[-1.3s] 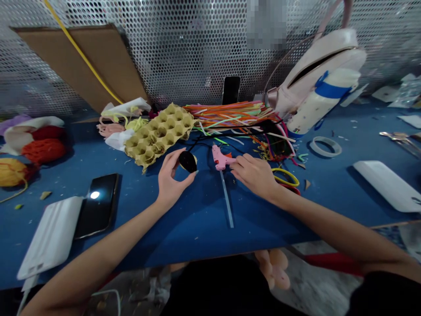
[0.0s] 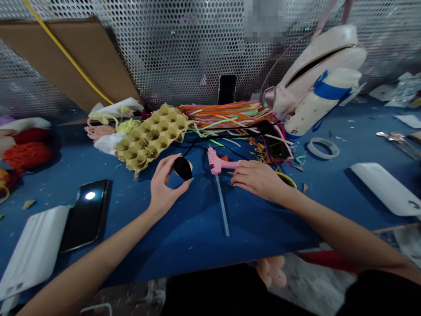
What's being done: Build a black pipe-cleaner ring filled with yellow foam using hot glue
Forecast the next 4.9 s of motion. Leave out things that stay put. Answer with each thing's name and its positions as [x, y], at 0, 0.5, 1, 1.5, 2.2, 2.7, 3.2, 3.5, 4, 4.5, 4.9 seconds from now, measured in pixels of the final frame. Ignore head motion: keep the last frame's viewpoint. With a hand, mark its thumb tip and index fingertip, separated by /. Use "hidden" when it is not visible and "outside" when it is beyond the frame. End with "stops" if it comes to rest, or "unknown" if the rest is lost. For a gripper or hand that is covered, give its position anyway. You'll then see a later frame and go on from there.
egg-carton piece wrapped in black pipe cleaner: [183, 169] [185, 170] [187, 170] [187, 171] [189, 174] stops
left hand: [189, 177]/[182, 156] [191, 179]/[185, 157] [193, 180]/[187, 157] [192, 180]/[186, 158] [193, 183]/[188, 160] stops
right hand: [233, 184]/[232, 183] [231, 181]/[232, 181] [228, 186]/[227, 186] [227, 188]/[227, 187] [232, 181]/[230, 181] [231, 182]/[231, 183] [231, 186]/[230, 185] [231, 188]/[229, 186] [231, 190]/[231, 190] [227, 195]/[226, 193] [229, 186]/[228, 186]

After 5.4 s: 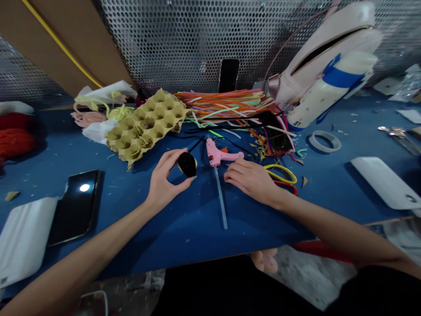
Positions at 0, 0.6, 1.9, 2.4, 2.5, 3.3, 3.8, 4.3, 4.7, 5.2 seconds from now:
egg-carton piece wrapped in black pipe cleaner: [187, 164] [187, 164] [186, 164] [181, 161] [182, 162] [183, 163] [183, 162] [186, 166] [189, 173] [192, 176]
left hand: [192, 175]/[188, 150] [192, 175]/[188, 151] [192, 176]/[188, 151] [188, 172]/[181, 147] [189, 173]/[182, 148] [190, 173]/[184, 149] [189, 172]/[183, 148] [189, 176]/[186, 152] [194, 185]/[188, 158] [193, 186]/[193, 162]
right hand: [225, 179]/[226, 179] [237, 196]/[235, 196] [220, 190]/[222, 195] [208, 178]/[210, 179] [208, 178]/[211, 179] [232, 203]/[235, 205] [309, 260]/[311, 270] [254, 197]/[243, 201] [219, 196]/[206, 191] [221, 205]/[208, 197]

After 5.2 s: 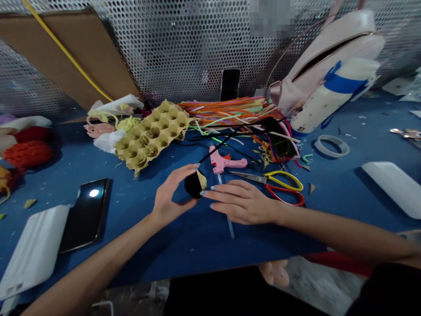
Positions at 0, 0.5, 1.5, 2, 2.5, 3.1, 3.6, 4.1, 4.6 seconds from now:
egg-carton piece wrapped in black pipe cleaner: [195, 184] [197, 185] [205, 189] [203, 187] [205, 187] [202, 184] [196, 178] [194, 177] [196, 182]
left hand: [197, 194]/[197, 171] [200, 194]/[199, 170] [205, 196]/[207, 174] [204, 194]/[205, 171] [206, 195]/[206, 172] [204, 192]/[202, 169] [201, 188]/[195, 165] [200, 187]/[195, 164] [199, 189]/[197, 167]
right hand: [225, 214]/[212, 206] [223, 201]/[218, 197] [219, 191]/[220, 193] [218, 196]/[218, 195] [216, 193]/[215, 193] [218, 196]/[217, 195] [218, 230]/[217, 227] [218, 208]/[220, 204] [224, 190]/[219, 188]

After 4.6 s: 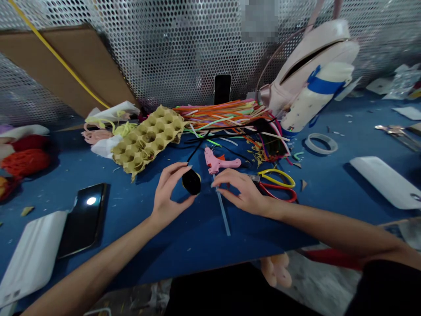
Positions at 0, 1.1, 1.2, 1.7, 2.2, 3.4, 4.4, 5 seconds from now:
egg-carton piece wrapped in black pipe cleaner: [191, 183] [209, 197] [210, 196] [210, 195] [207, 196] [202, 192] stops
left hand: [195, 189]/[191, 168] [199, 200]/[209, 192] [199, 199]/[207, 187] [204, 208]/[204, 170] [209, 208]/[207, 184] [205, 201]/[202, 181] [211, 205]/[204, 172] [206, 205]/[198, 169]
right hand: [218, 188]/[213, 187] [215, 208]/[207, 185] [216, 208]/[208, 185] [215, 204]/[211, 184] [213, 208]/[207, 186] [225, 206]/[214, 207] [214, 197]/[218, 195] [217, 187]/[218, 188]

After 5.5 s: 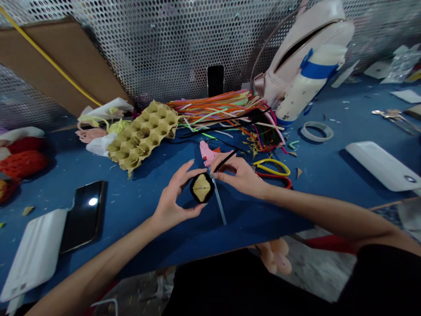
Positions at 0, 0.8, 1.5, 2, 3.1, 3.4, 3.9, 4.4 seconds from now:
egg-carton piece wrapped in black pipe cleaner: [202, 188] [200, 185] [201, 185] [201, 186] [197, 177] [200, 179] [204, 182] [202, 180]
left hand: [203, 203]/[192, 162] [201, 199]/[191, 158] [203, 199]/[192, 161] [203, 200]/[192, 161] [199, 193]/[192, 163] [202, 195]/[194, 162] [207, 199]/[197, 164] [202, 195]/[196, 164]
right hand: [210, 176]/[210, 176] [214, 172]/[215, 173] [212, 183]/[210, 181] [211, 188]/[212, 187] [211, 176]/[214, 177] stops

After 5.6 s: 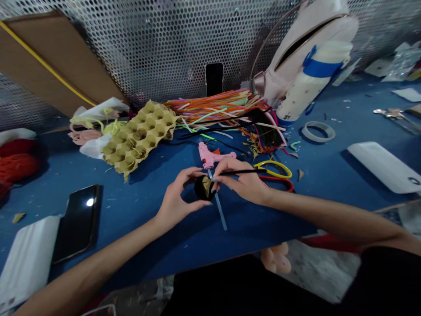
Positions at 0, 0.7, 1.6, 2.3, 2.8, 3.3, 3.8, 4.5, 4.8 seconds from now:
egg-carton piece wrapped in black pipe cleaner: [205, 187] [202, 183] [201, 182] [199, 185] [200, 188] [202, 190] [197, 188] [192, 183] [191, 176]
left hand: [211, 202]/[202, 170] [190, 176]/[200, 171] [203, 192]/[196, 167] [199, 199]/[196, 168] [199, 202]/[193, 166] [202, 207]/[198, 169] [185, 196]/[196, 162] [180, 188]/[193, 162] [181, 182]/[190, 160]
right hand: [213, 178]/[217, 180] [213, 166]/[221, 168] [215, 175]/[216, 178] [212, 183]/[215, 180] [211, 178]/[215, 173] [212, 183]/[214, 177] [215, 178]/[217, 175] [221, 172]/[222, 173] [222, 171]/[222, 172]

